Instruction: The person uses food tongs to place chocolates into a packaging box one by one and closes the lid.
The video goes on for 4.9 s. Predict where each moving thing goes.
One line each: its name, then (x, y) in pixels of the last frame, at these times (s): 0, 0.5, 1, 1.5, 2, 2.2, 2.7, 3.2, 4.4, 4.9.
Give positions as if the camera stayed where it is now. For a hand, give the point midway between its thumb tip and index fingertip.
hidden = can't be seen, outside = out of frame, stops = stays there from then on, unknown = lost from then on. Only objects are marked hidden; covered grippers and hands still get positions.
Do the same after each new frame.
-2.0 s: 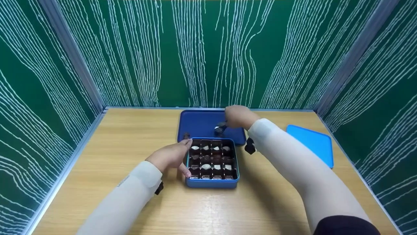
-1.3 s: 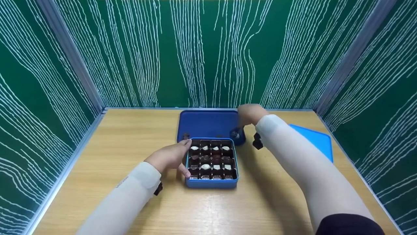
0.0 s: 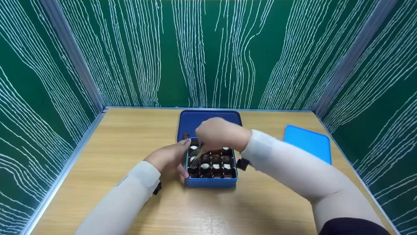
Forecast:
metal food tongs: (199, 149) (195, 157) (193, 163) (202, 143) (222, 127) (226, 129) (228, 126) (228, 129) (231, 129) (232, 147)
white chocolate: (194, 151) (193, 156) (193, 161) (193, 166) stops
brown chocolate: hidden hidden hidden hidden hidden hidden (222, 134) (224, 134) (227, 134) (225, 151)
right hand: (213, 150) (204, 149) (204, 154) (216, 142) (235, 126) (237, 127) (242, 122) (240, 126) (244, 124) (246, 146)

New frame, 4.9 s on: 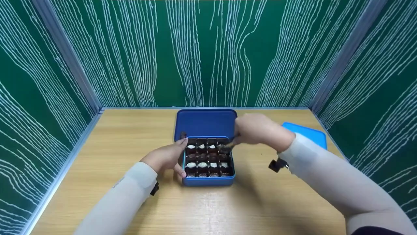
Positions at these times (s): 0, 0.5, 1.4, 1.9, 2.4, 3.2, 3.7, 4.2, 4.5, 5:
metal food tongs: (229, 145) (231, 166) (227, 169) (218, 130) (202, 130) (214, 127) (204, 131) (193, 128) (189, 131) (220, 126)
brown chocolate: (223, 149) (226, 170) (226, 172) stops
brown chocolate: (184, 134) (184, 134) (184, 134) (184, 134) (184, 134) (184, 134) (184, 134) (184, 134) (183, 133) (216, 128)
right hand: (243, 144) (248, 161) (239, 167) (231, 139) (219, 129) (226, 129) (217, 132) (209, 129) (202, 131) (231, 126)

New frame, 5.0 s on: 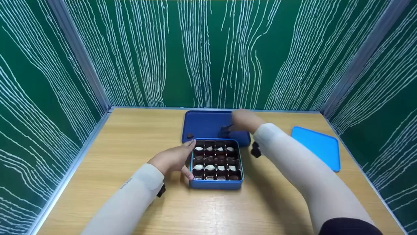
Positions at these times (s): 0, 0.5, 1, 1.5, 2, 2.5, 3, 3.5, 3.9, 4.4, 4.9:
metal food tongs: (229, 129) (235, 123) (241, 130) (240, 131) (240, 131) (242, 127) (243, 134) (243, 132) (241, 129) (230, 168) (226, 171)
brown chocolate: (233, 135) (233, 135) (233, 135) (236, 135) (236, 135) (238, 137) (237, 138) (238, 137) (234, 133) (224, 173) (222, 177)
right hand: (240, 128) (249, 123) (253, 126) (251, 124) (252, 125) (256, 125) (254, 129) (255, 130) (254, 130) (247, 167) (240, 170)

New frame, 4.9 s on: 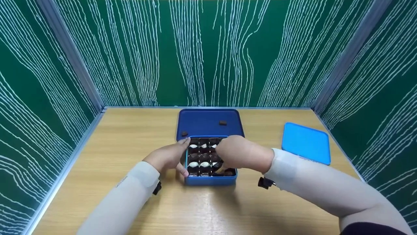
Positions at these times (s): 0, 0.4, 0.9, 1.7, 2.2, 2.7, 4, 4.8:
metal food tongs: (220, 167) (218, 169) (219, 168) (224, 128) (231, 120) (233, 123) (209, 165) (205, 168)
brown chocolate: (223, 123) (223, 123) (223, 123) (223, 123) (223, 123) (224, 125) (204, 171) (203, 173)
right hand: (233, 166) (230, 168) (231, 167) (241, 129) (244, 122) (249, 124) (227, 159) (219, 155)

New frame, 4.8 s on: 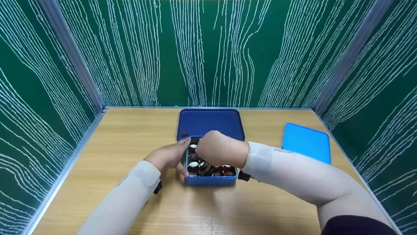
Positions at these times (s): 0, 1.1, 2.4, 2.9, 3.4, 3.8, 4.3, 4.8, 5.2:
metal food tongs: (206, 168) (204, 166) (187, 127) (192, 128) (202, 125) (206, 158) (199, 169) (195, 171) (209, 156)
brown chocolate: (185, 134) (185, 134) (185, 134) (188, 133) (196, 130) (196, 162) (193, 171) stops
right hand: (219, 155) (219, 163) (202, 128) (206, 128) (218, 128) (222, 155) (214, 161) (206, 167) (220, 155)

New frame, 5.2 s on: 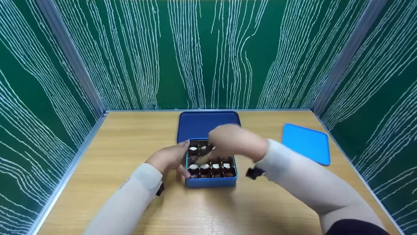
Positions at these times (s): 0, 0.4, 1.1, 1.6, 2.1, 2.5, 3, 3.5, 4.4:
metal food tongs: (206, 155) (247, 118) (266, 129) (272, 134) stops
light blue box lid: (306, 144) (306, 144) (306, 144) (306, 144) (311, 143) (310, 132) (259, 113) (219, 125) (211, 154)
left hand: (198, 155) (198, 156) (198, 155) (198, 155) (199, 154) (200, 150) (214, 132) (206, 125) (200, 157)
right hand: (219, 157) (259, 125) (275, 134) (288, 138) (293, 144) (301, 135) (269, 122) (247, 134) (240, 152)

